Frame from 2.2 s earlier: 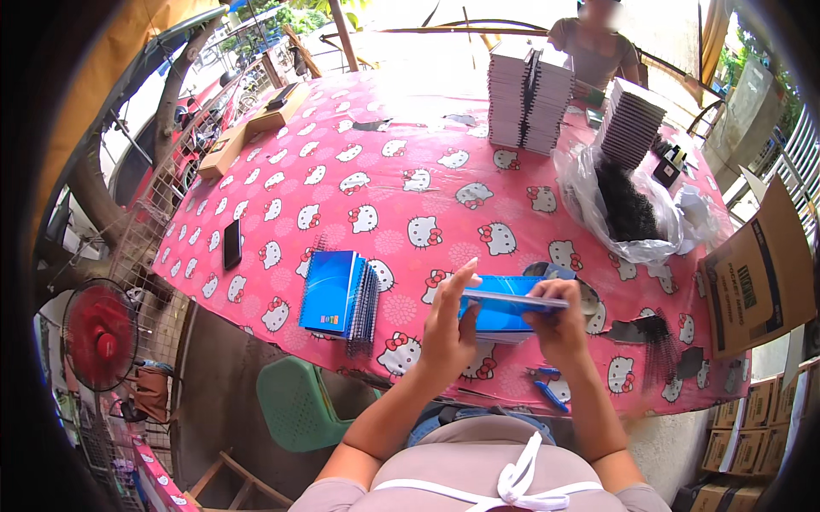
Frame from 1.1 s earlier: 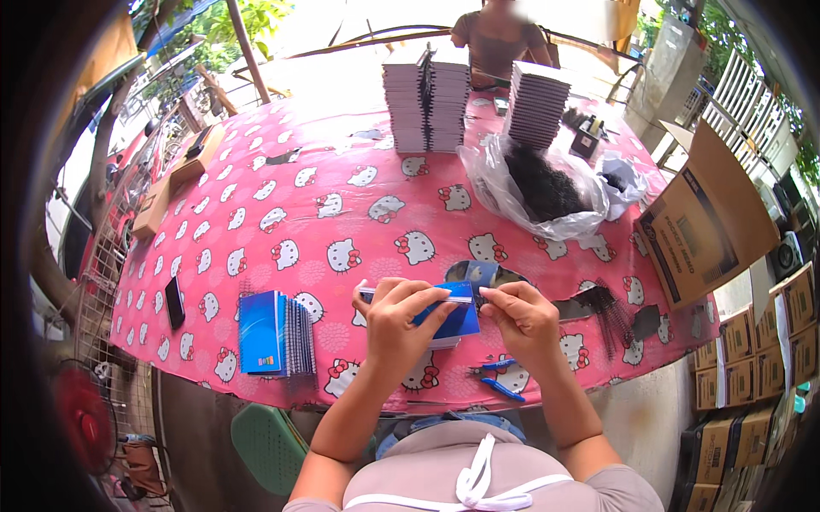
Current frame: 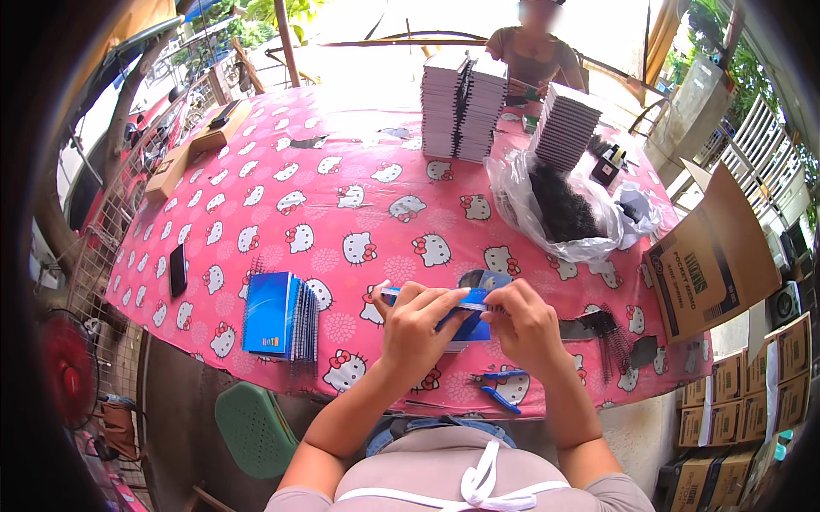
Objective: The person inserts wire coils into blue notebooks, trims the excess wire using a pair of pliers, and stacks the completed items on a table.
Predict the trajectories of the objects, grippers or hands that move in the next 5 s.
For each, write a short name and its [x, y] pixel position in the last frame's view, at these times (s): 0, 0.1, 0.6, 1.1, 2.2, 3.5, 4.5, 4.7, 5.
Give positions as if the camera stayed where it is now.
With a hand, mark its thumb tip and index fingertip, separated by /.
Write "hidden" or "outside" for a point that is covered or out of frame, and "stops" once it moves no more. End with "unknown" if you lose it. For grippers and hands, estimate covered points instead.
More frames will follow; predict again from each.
blue notebook: [436, 301] [432, 302] [460, 310] [455, 311] [431, 302] [416, 312] [278, 306] [276, 307] [268, 310]
blue slipper: [487, 282] [487, 282] [571, 254] [544, 277] [517, 309] stops
blue-handled pliers: [493, 387] [493, 387] [493, 387] [493, 387] [499, 383] [473, 375] [476, 384] stops
black wire coil: [502, 314] [500, 314] [513, 321] [478, 305] [466, 307] [429, 300] [301, 307] [298, 307] [289, 313]
left hand: [463, 314]/[463, 293] [459, 316]/[457, 297] [466, 315]/[455, 298] [453, 306]/[445, 274] [450, 346]/[448, 337] [399, 327]/[389, 319] [232, 339]/[246, 321] [226, 342]/[251, 330] [212, 352]/[220, 338]
right hand: [488, 313]/[489, 296] [503, 301]/[501, 283] [532, 280]/[539, 264] [513, 281]/[516, 266] [493, 396]/[505, 366] [466, 387]/[471, 370] [296, 229]/[293, 258] [302, 224]/[298, 260] [302, 244]/[314, 242]

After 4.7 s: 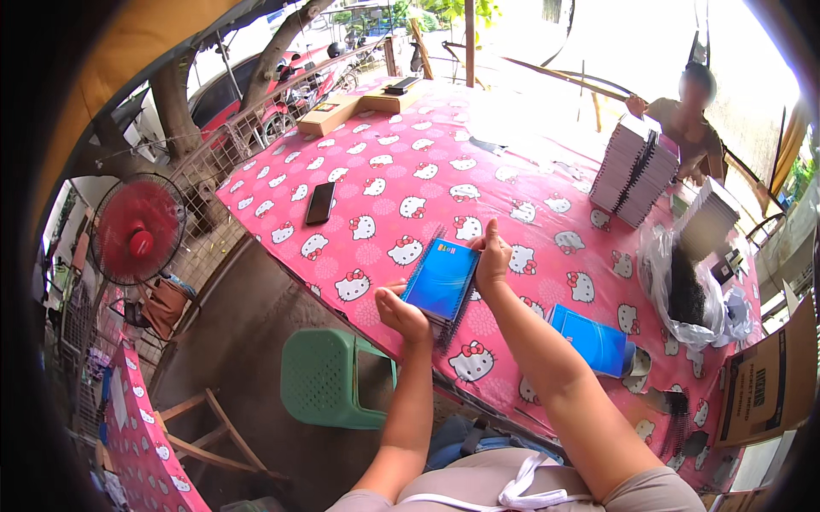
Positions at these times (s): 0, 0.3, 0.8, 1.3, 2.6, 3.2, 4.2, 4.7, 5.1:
blue notebook: [589, 340] [589, 340] [611, 337] [601, 330] [597, 322] [593, 320] [590, 325] [603, 342] [606, 342]
blue slipper: [635, 362] [635, 362] [635, 362] [635, 362] [635, 362] [635, 362] [635, 362] [637, 324] [642, 332]
black wire coil: hidden hidden hidden hidden hidden [676, 380] [622, 351] [633, 360] [623, 350]
left hand: [376, 288]/[401, 288] [355, 291]/[366, 282] [554, 316]/[546, 278] [572, 330]/[569, 282] [605, 340]/[608, 323] [607, 341]/[611, 325] [604, 347]/[609, 330] [609, 351]/[608, 334] [614, 351]/[615, 328]
right hand: [493, 218]/[474, 247] [498, 236]/[505, 238] [626, 348]/[633, 349] [609, 348]/[633, 325] [671, 408]/[679, 396] [672, 385]/[680, 367] [619, 352]/[625, 342] [640, 349]/[649, 327] [643, 341]/[644, 322]

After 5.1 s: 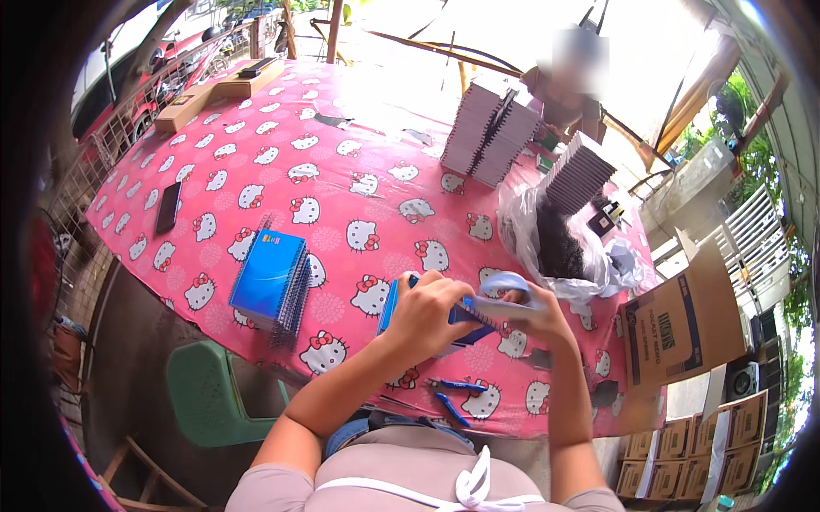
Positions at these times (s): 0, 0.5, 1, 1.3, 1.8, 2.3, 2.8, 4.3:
blue notebook: [461, 314] [449, 313] [457, 298] [432, 307] [432, 306] [263, 261] [270, 265] [270, 265]
blue notebook: [452, 325] [452, 325] [452, 325] [452, 325] [452, 325] [452, 325] [439, 312] [475, 325]
blue slipper: [507, 297] [474, 266] [507, 326] stops
blue-handled pliers: [450, 396] [450, 396] [450, 396] [449, 391] [458, 368] [463, 387] stops
black wire coil: [484, 320] [461, 303] [474, 295] [459, 321] [451, 319] [237, 244] [247, 258] [247, 258]
left hand: [473, 322]/[469, 297] [422, 295]/[421, 269] [446, 312]/[442, 299] [428, 354]/[444, 343] [431, 346]/[436, 331] [219, 275]/[222, 287] [215, 278]/[210, 273] [437, 302]/[446, 298]
right hand: [511, 305]/[510, 284] [485, 286]/[483, 266] [508, 343]/[517, 325] [454, 400]/[469, 378] [454, 386]/[467, 358] [459, 396]/[477, 375] [461, 318]/[480, 308] [462, 303]/[468, 295]

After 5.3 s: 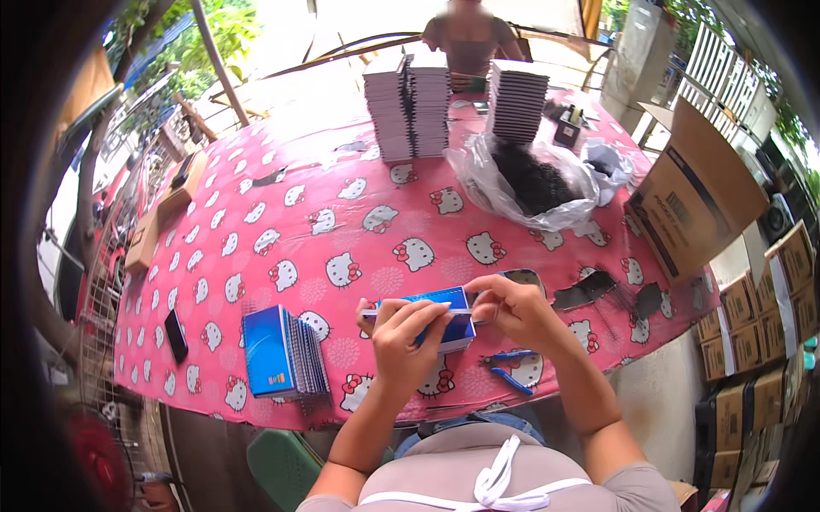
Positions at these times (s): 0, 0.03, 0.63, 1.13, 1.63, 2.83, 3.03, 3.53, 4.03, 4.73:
blue notebook: [418, 312] [414, 314] [431, 312] [439, 310] [445, 312] [423, 314] [424, 314] [431, 319] [267, 379] [266, 343]
blue notebook: [451, 325] [451, 325] [451, 325] [451, 325] [451, 325] [451, 325] [451, 325] [451, 325] [451, 325] [448, 308]
blue slipper: [519, 282] [519, 282] [519, 282] [542, 270] [466, 254] [501, 286] stops
blue-handled pliers: [505, 366] [505, 366] [505, 366] [505, 366] [505, 366] [511, 361] [499, 361] [476, 372] [521, 365] [524, 364]
black wire coil: [477, 311] [476, 311] [507, 311] [499, 311] [453, 295] [455, 309] [446, 317] [454, 319] [280, 383] [286, 335]
left hand: [446, 318]/[441, 306] [446, 318]/[439, 306] [454, 321]/[447, 303] [459, 313]/[446, 298] [427, 302]/[414, 282] [449, 350]/[451, 333] [452, 342]/[432, 334] [442, 354]/[444, 344] [247, 327]/[233, 291] [400, 328]/[379, 296]
right hand: [477, 317]/[473, 297] [479, 315]/[476, 294] [512, 284]/[507, 265] [513, 277]/[511, 261] [494, 263]/[488, 244] [511, 370]/[514, 347] [499, 376]/[498, 345] [483, 376]/[473, 369] [500, 351]/[507, 326] [468, 298]/[478, 286]

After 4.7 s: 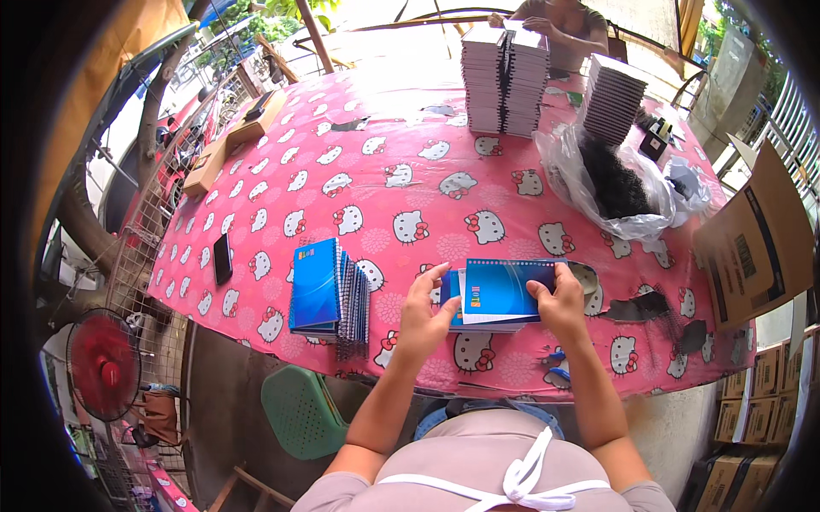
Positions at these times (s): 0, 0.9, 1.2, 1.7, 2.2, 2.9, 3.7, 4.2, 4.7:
blue notebook: [509, 288] [496, 283] [494, 281] [495, 279] [492, 286] [511, 281] [505, 290] [490, 289] [481, 288]
blue slipper: [583, 279] [583, 279] [583, 279] [583, 279] [583, 279] [597, 270] [537, 242] [561, 268] [561, 268]
blue-handled pliers: [556, 366] [556, 366] [556, 366] [556, 366] [556, 366] [556, 366] [556, 366] [563, 362] [523, 349]
black wire coil: hidden [652, 313] [591, 298] [558, 294] [568, 318] [553, 295] [511, 279] [512, 298] [503, 297]
left hand: [456, 296]/[444, 260] [517, 296]/[518, 285] [523, 295]/[517, 278] [525, 294]/[518, 279] [515, 304]/[513, 284] [527, 293]/[516, 265] [470, 283]/[466, 257] [502, 326]/[501, 313] [500, 326]/[492, 314]
right hand: [529, 283]/[541, 274] [633, 313]/[645, 304] [588, 308]/[589, 292] [550, 300]/[549, 286] [563, 280]/[569, 261] [571, 271]/[571, 249] [565, 260]/[563, 235] [557, 377]/[565, 351] [517, 367]/[532, 330]

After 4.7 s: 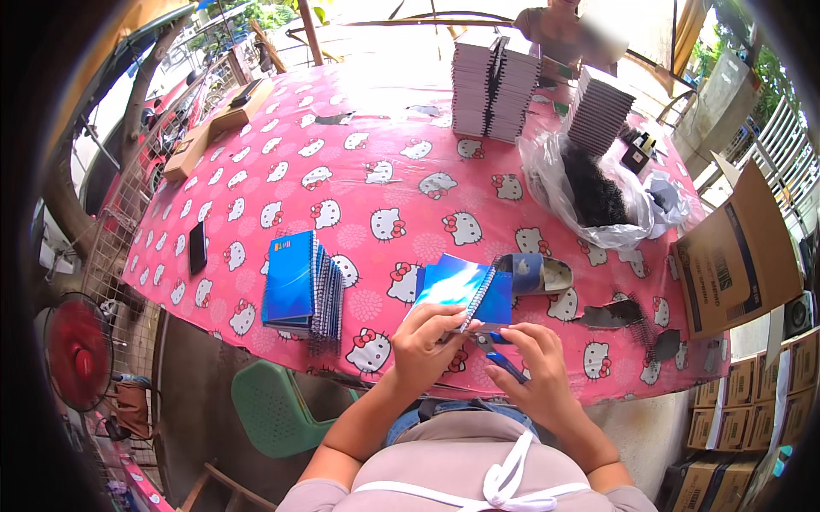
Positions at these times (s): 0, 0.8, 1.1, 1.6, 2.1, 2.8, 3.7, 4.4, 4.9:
blue notebook: [455, 289] [283, 276] stops
blue notebook: [495, 300] [495, 300] [503, 285] [471, 278] [469, 277] [467, 282] [472, 288] [468, 295] [466, 298]
blue slipper: [534, 274] [534, 274] [534, 274] [534, 274] [534, 274] [534, 274] [531, 269] [565, 257] [484, 243]
blue-handled pliers: [496, 351] [521, 367] stops
black wire coil: [477, 298] [260, 277] stops
black wire coil: hidden hidden hidden hidden [584, 283] [522, 296] [552, 313] [503, 291] [479, 283]
left hand: [473, 327]/[465, 316] [251, 293]/[246, 299] [346, 288]/[289, 266] [487, 294]/[482, 284] [492, 293]/[485, 277] [493, 297]/[481, 286] [493, 304]/[488, 287] [469, 287]/[457, 261] [439, 285]/[431, 257]
right hand: [490, 369]/[505, 332] [515, 306]/[527, 290] [515, 283]/[527, 271] [603, 298]/[610, 293] [586, 287]/[585, 273] [518, 303]/[518, 292] [543, 283]/[556, 253] [530, 277]/[525, 254] [512, 261]/[507, 236]

